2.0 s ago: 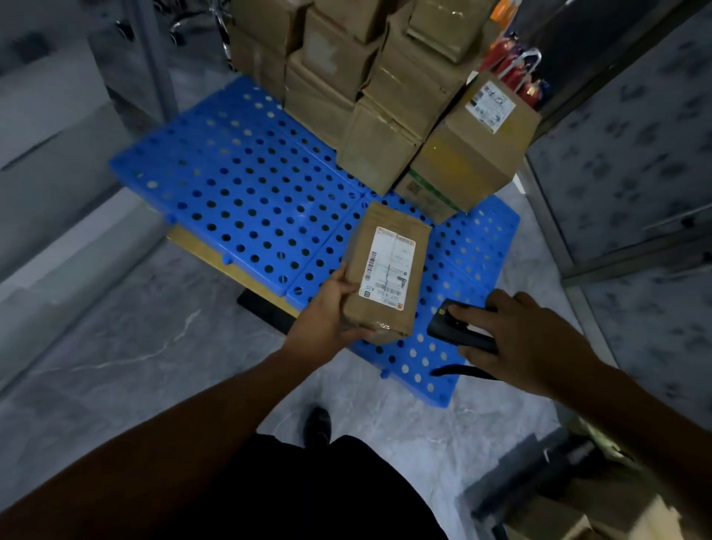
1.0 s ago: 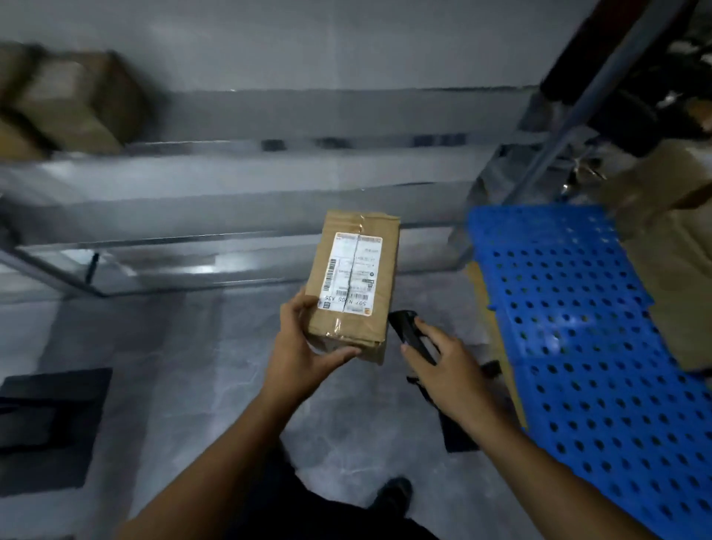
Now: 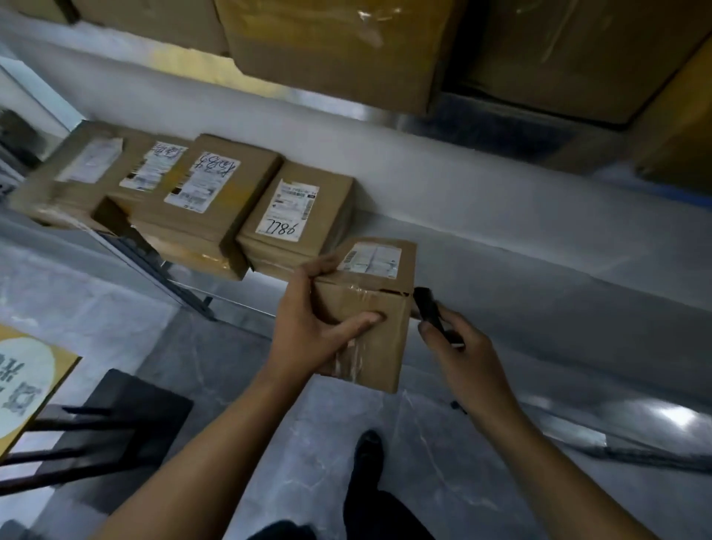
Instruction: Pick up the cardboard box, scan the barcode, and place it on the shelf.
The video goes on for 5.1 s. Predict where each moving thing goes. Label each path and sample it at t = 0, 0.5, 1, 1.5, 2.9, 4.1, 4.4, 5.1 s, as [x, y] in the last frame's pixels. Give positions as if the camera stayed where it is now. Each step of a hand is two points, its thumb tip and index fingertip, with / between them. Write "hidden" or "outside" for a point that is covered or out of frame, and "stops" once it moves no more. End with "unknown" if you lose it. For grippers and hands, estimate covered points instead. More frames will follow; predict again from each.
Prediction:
black handheld barcode scanner: [435, 315] [418, 277] [512, 395] hidden hidden outside outside [585, 441]
cardboard box with split white label: [365, 306] [373, 231] [361, 236] stops
small narrow cardboard box with cream label: hidden hidden hidden hidden hidden outside outside [503, 356]
left hand: [376, 311]/[332, 259] [367, 283]/[345, 245] [469, 338]/[450, 262] outside unknown
right hand: [422, 320]/[424, 302] [406, 280]/[410, 263] [493, 397]/[515, 375] unknown

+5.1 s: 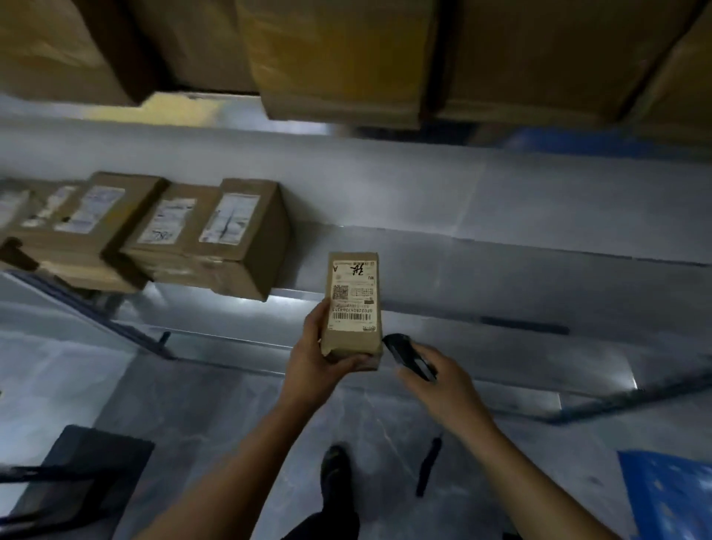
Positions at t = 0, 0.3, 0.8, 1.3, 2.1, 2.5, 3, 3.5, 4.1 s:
black handheld barcode scanner: [408, 356] [351, 290] [336, 256] [362, 263] outside hidden hidden hidden hidden
small narrow cardboard box with cream label: [353, 306] [284, 237] [291, 214] [282, 217] hidden hidden hidden hidden hidden
left hand: [366, 360]/[331, 301] [317, 290]/[281, 243] [330, 275]/[289, 224] [330, 283]/[300, 217] outside unknown
right hand: [398, 366]/[401, 342] [341, 296]/[346, 283] [329, 258]/[331, 247] [353, 269]/[363, 251] outside unknown

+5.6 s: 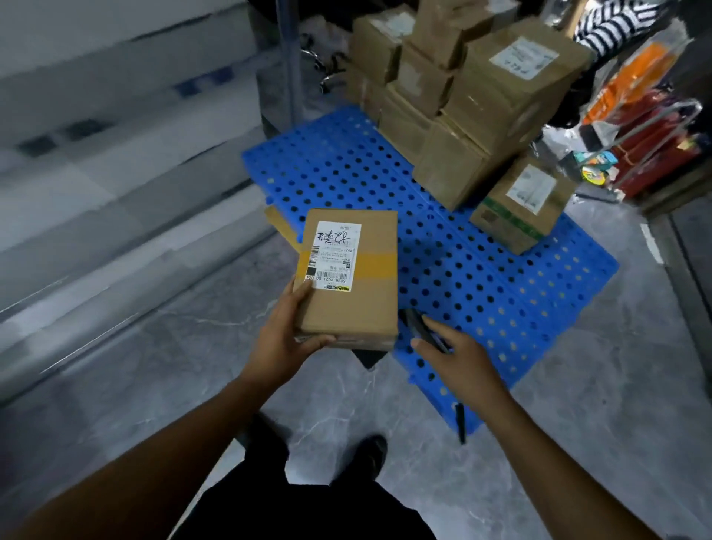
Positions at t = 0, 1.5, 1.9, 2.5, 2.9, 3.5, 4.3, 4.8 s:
black handheld barcode scanner: [425, 332] outside outside [322, 233] [485, 298] [569, 250] [550, 320] [471, 285]
cardboard box with yellow tape stripe: [348, 276] outside outside stops
small cardboard box with green tape: [524, 203] [524, 203] [524, 203] [524, 203] [524, 203] [524, 206] [501, 267] [396, 248]
left hand: [335, 337]/[311, 282] outside outside [240, 245]/[251, 209] [430, 268]/[430, 233] [505, 249]/[509, 221] [474, 310]/[474, 288] [381, 299]/[377, 275]
right hand: [413, 340]/[422, 313] outside outside [305, 234]/[329, 221] [468, 301]/[491, 288] [561, 251]/[567, 243] [552, 326]/[543, 302] [463, 292]/[466, 272]

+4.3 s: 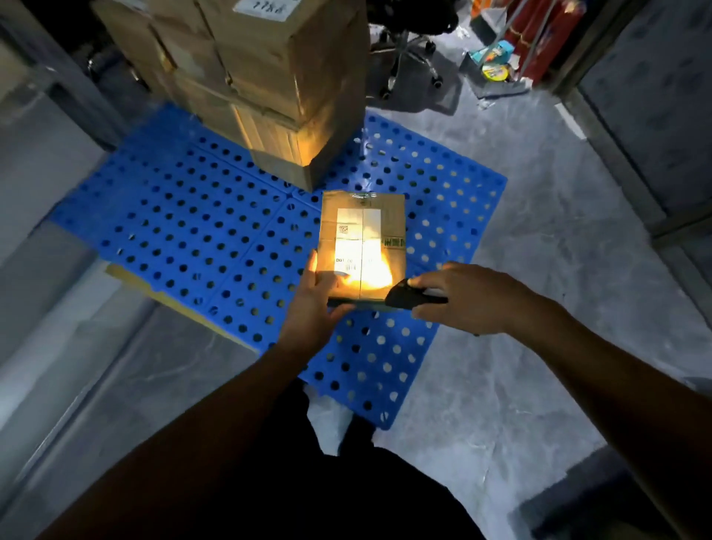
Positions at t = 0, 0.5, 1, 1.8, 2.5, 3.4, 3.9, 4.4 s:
black handheld barcode scanner: [414, 296] [323, 287] outside outside outside [351, 59] [333, 89] [253, 274]
small cardboard box with green tape: [363, 247] [231, 276] outside outside outside stops
cardboard box marked 7786 with red scribble: [289, 50] [289, 50] hidden hidden hidden [280, 4] [285, 39] [162, 198]
left hand: [352, 304]/[343, 280] [237, 338]/[222, 315] outside outside outside [248, 42]/outside [250, 78]/[219, 14] [129, 279]/[82, 208]
right hand: [412, 307]/[407, 275] [311, 303]/[320, 271] outside outside outside [333, 60]/[365, 43] [319, 84]/[335, 79] [224, 282]/[264, 260]

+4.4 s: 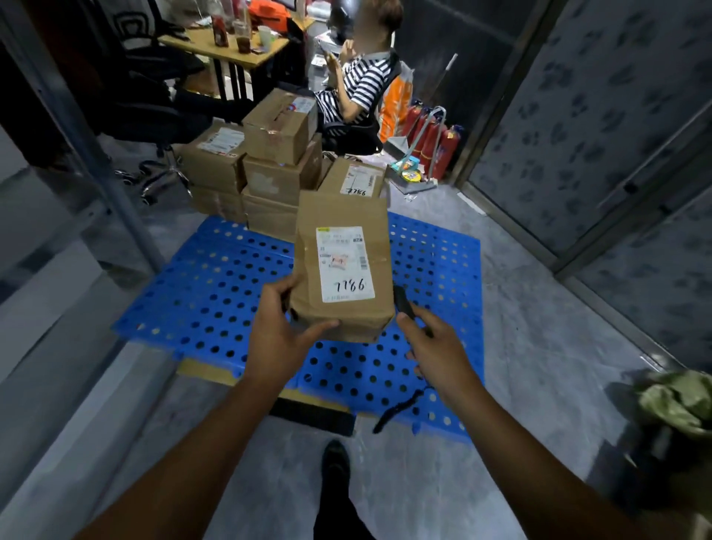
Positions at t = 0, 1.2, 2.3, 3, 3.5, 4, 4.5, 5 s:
black handheld barcode scanner: [408, 308] [356, 382] outside outside [294, 257] [399, 220] [397, 241] [355, 310]
cardboard box marked 7786 with red scribble: [343, 265] [307, 335] outside outside stops
long taped cardboard box marked 7786: [353, 180] [353, 180] [353, 180] [353, 180] [353, 180] [348, 186] [354, 207] [297, 263]
left hand: [336, 324]/[299, 278] [304, 395]/[281, 345] outside outside [206, 277]/[195, 268] [340, 220]/[320, 198] [346, 259]/[326, 239] [284, 329]/[261, 310]
right hand: [397, 315]/[404, 300] [351, 395]/[353, 356] outside outside [278, 262]/[297, 243] [393, 222]/[406, 216] [392, 242]/[397, 237] [349, 312]/[358, 299]

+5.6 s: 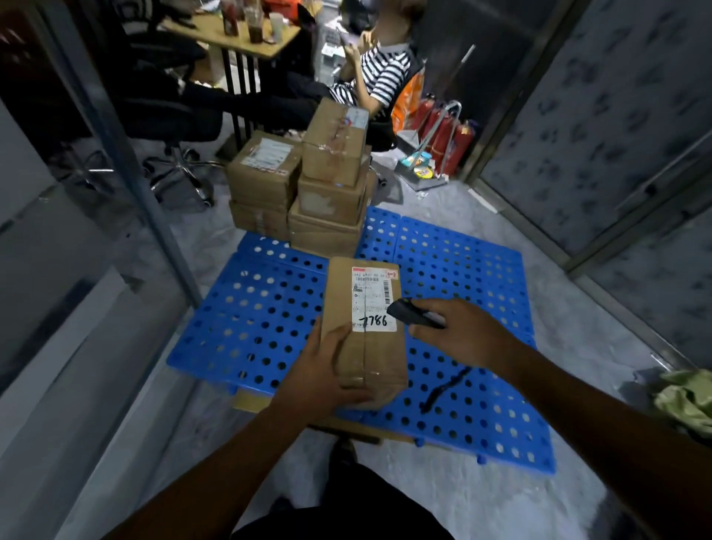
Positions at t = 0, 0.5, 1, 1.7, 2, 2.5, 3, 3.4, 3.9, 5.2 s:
black handheld barcode scanner: [415, 314] [421, 322] [421, 343] [203, 301] [42, 279] [9, 283] [269, 265] [369, 237] [382, 159] [456, 370]
long taped cardboard box marked 7786: [365, 328] [357, 331] [363, 322] [74, 306] outside outside outside hidden hidden hidden
small cardboard box with red-printed tape: [335, 141] [335, 141] [335, 141] [335, 141] [335, 141] [335, 141] [335, 141] [335, 141] [339, 138] [405, 344]
left hand: [375, 398]/[348, 320] [369, 394]/[345, 321] [371, 393]/[344, 321] [156, 380]/[38, 345] [3, 348]/outside outside [102, 272]/[12, 251] [277, 214]/[248, 191] [337, 165]/[325, 123] [412, 397]/[394, 333]
right hand: [411, 326]/[408, 300] [418, 334]/[417, 301] [412, 348]/[416, 333] [196, 309]/[182, 294] [33, 289]/[23, 288] outside [253, 262]/[256, 251] [357, 242]/[363, 224] [370, 162]/[387, 150] [449, 375]/[455, 357]

